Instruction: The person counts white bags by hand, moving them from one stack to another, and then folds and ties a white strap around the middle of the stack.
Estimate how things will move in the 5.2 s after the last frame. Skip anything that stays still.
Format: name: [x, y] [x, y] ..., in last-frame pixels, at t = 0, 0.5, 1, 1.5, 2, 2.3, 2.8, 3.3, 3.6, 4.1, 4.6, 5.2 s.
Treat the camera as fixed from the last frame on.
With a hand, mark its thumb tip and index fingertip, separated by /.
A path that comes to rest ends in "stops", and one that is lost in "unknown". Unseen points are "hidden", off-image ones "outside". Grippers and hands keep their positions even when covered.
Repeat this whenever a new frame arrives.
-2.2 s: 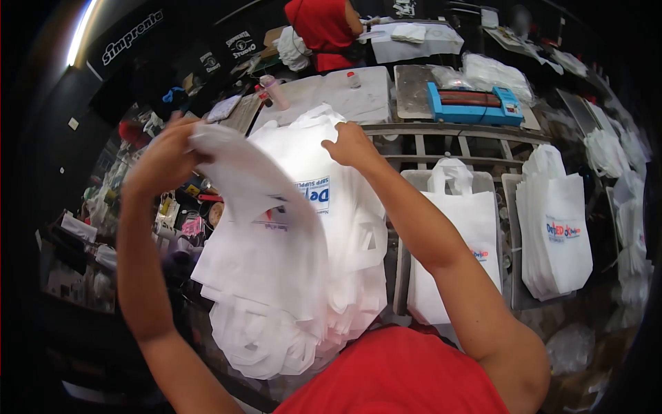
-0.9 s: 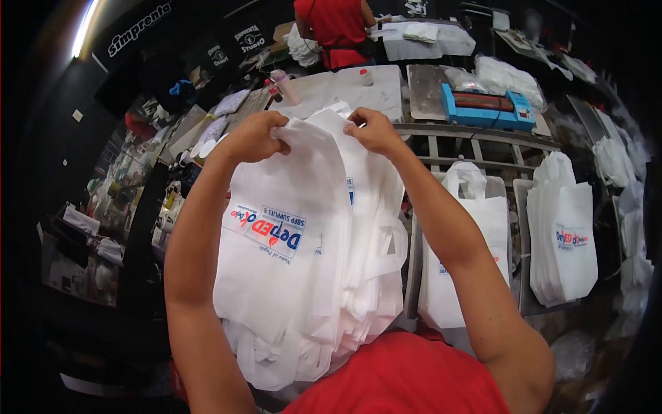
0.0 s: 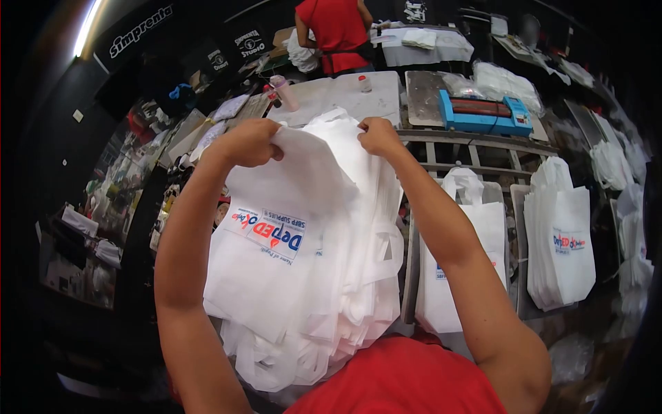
bunch of white printed tote bags: [271, 236] [278, 233] [276, 233] [275, 234] [280, 235] [273, 236] [260, 242] [288, 224] [279, 221] [279, 248] [268, 241] [245, 261]
left hand: [275, 154]/[282, 140] [287, 158]/[291, 149] [291, 167]/[293, 154] [278, 167]/[285, 154] [280, 153]/[298, 119] [264, 174]/[270, 154] [234, 163]/[239, 139] [295, 149]/[307, 133] [254, 148]/[265, 130] [188, 167]/[193, 159] [194, 171]/[210, 133] [159, 181]/[164, 169]
right hand: [363, 136]/[361, 129] [356, 123]/[358, 122] [357, 129]/[357, 120] [351, 123]/[356, 119] [337, 126]/[326, 132] [367, 150]/[376, 138] [360, 134]/[363, 129] [336, 128]/[335, 132] [363, 140]/[372, 133] [356, 118]/[358, 114] [357, 145]/[370, 133] [347, 142]/[347, 133]

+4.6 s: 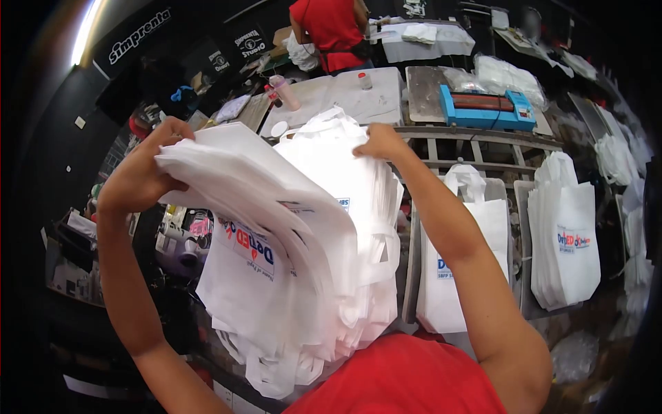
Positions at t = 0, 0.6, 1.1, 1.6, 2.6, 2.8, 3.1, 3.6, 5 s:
bunch of white printed tote bags: [259, 246] [240, 263] [246, 267] [241, 268] [350, 263] [409, 255] [523, 232] [588, 162] [497, 252]
left hand: [185, 181]/[199, 144] [153, 192]/[157, 181] [159, 192]/[167, 184] [166, 205]/[171, 167] unknown
right hand: [353, 146]/[367, 132] [342, 143]/[343, 133] [286, 102]/[304, 110] [322, 118]/[323, 113] unknown

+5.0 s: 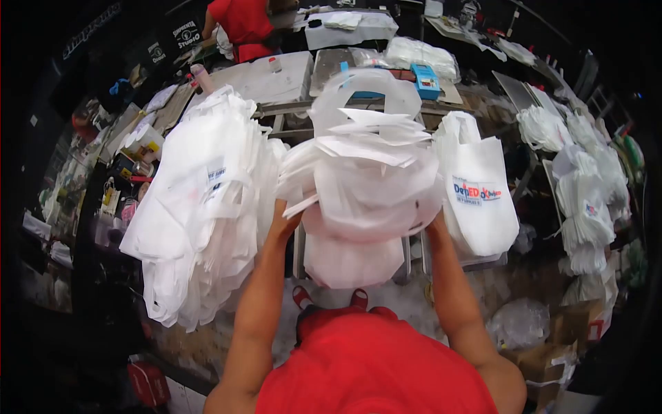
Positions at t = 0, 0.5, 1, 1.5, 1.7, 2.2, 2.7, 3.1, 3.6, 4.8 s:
bunch of white printed tote bags: [360, 191] [359, 188] [353, 226] [352, 223] [351, 220] [356, 215] [361, 197] stops
bunch of white printed tote bags: hidden hidden hidden hidden hidden hidden hidden hidden [165, 205] [143, 217]
left hand: [303, 191]/[302, 175] [305, 141]/[300, 136] [317, 207]/[316, 195] [319, 244]/[307, 229] [313, 239]/[300, 226] [318, 245]/[299, 223] [160, 200]/[165, 172] [156, 196]/[160, 182] [99, 252]/[108, 244] [139, 145]/[138, 133]
right hand: [410, 184]/[415, 167] [404, 130]/[407, 124] [386, 196]/[398, 187] [384, 241]/[402, 232] [383, 241]/[401, 230] [383, 236]/[400, 223] [236, 193]/[238, 178] [201, 195]/[203, 169] [218, 145]/[236, 124] [172, 112]/[177, 108]

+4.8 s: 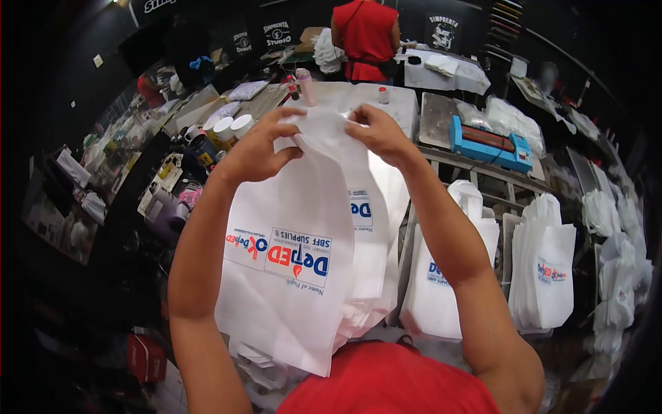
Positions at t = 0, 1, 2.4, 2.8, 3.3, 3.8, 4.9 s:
bunch of white printed tote bags: [284, 248] [209, 306] outside outside outside outside outside
left hand: [295, 152]/[300, 136] [194, 315]/[198, 275] outside outside outside outside/[202, 409] outside
right hand: [345, 127]/[347, 124] [210, 314]/[177, 311] outside [259, 388]/[260, 384] outside outside [242, 384]/[245, 373]

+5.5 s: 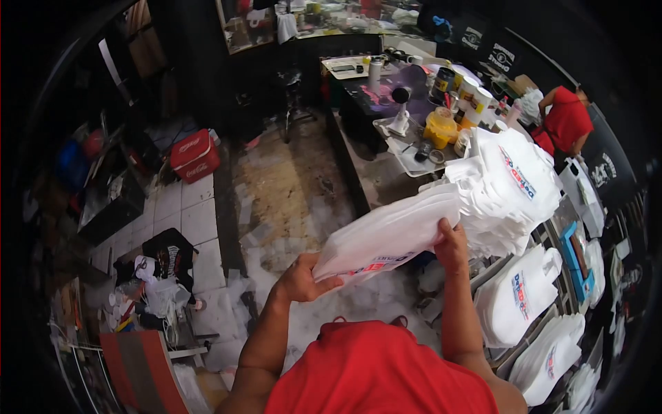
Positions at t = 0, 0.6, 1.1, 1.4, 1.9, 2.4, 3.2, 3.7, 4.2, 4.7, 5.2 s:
bunch of white printed tote bags: [385, 240] [342, 243] [343, 234] [348, 216] [360, 230] [302, 270] [347, 227] [370, 231] [370, 204] [338, 219] [398, 192]
left hand: [337, 270]/[339, 265] [304, 263]/[311, 249] [319, 242]/[333, 239] [342, 242]/[352, 227] [340, 237]/[348, 223] [276, 259]/[282, 255] [332, 238]/[346, 227] [349, 251]/[357, 230] [314, 242]/[315, 221] [306, 242]/[303, 225] [349, 209]/[360, 203]
right hand: [445, 218]/[438, 205] [489, 142]/[494, 146] [463, 179]/[458, 172] [366, 252]/[372, 219] [366, 254]/[358, 233] [476, 128]/[483, 130] [363, 257]/[358, 218] [409, 219]/[413, 197] [432, 217]/[426, 208] [485, 150]/[490, 150] [399, 275]/[404, 268]

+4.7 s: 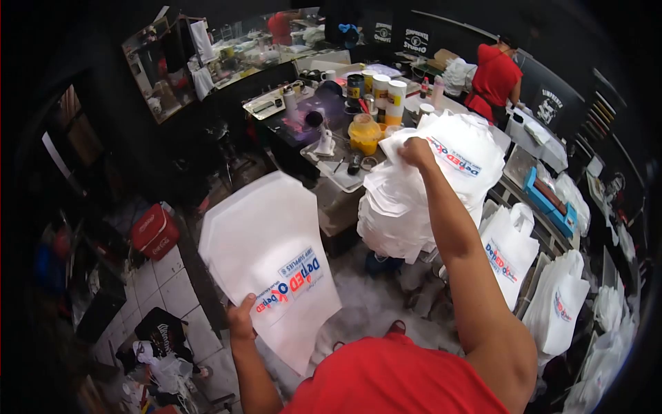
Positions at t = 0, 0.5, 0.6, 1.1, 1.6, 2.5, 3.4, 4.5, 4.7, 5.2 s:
bunch of white printed tote bags: [274, 264] [311, 225] [307, 229] [288, 253] [299, 247] [298, 282] [289, 268] [304, 271] [278, 278] [279, 277]
white printed tote bag: hidden hidden hidden hidden hidden hidden hidden [438, 169] [453, 161] [436, 159]
left hand: [251, 294]/[246, 278] [273, 255]/[285, 245] [267, 253]/[281, 244] [261, 277]/[267, 262] [268, 269]/[288, 255] [262, 286]/[272, 278] [268, 292]/[272, 279] [279, 289]/[280, 274] [261, 295]/[263, 277] [261, 288]/[264, 270]
right hand: [401, 144]/[407, 142] [334, 302]/[337, 294] [331, 312]/[331, 306] [385, 146]/[396, 136] [331, 320]/[338, 308] [395, 166]/[402, 162] [389, 141]/[395, 135] [344, 262]/[340, 260] [398, 147]/[407, 137] [402, 155]/[406, 150]

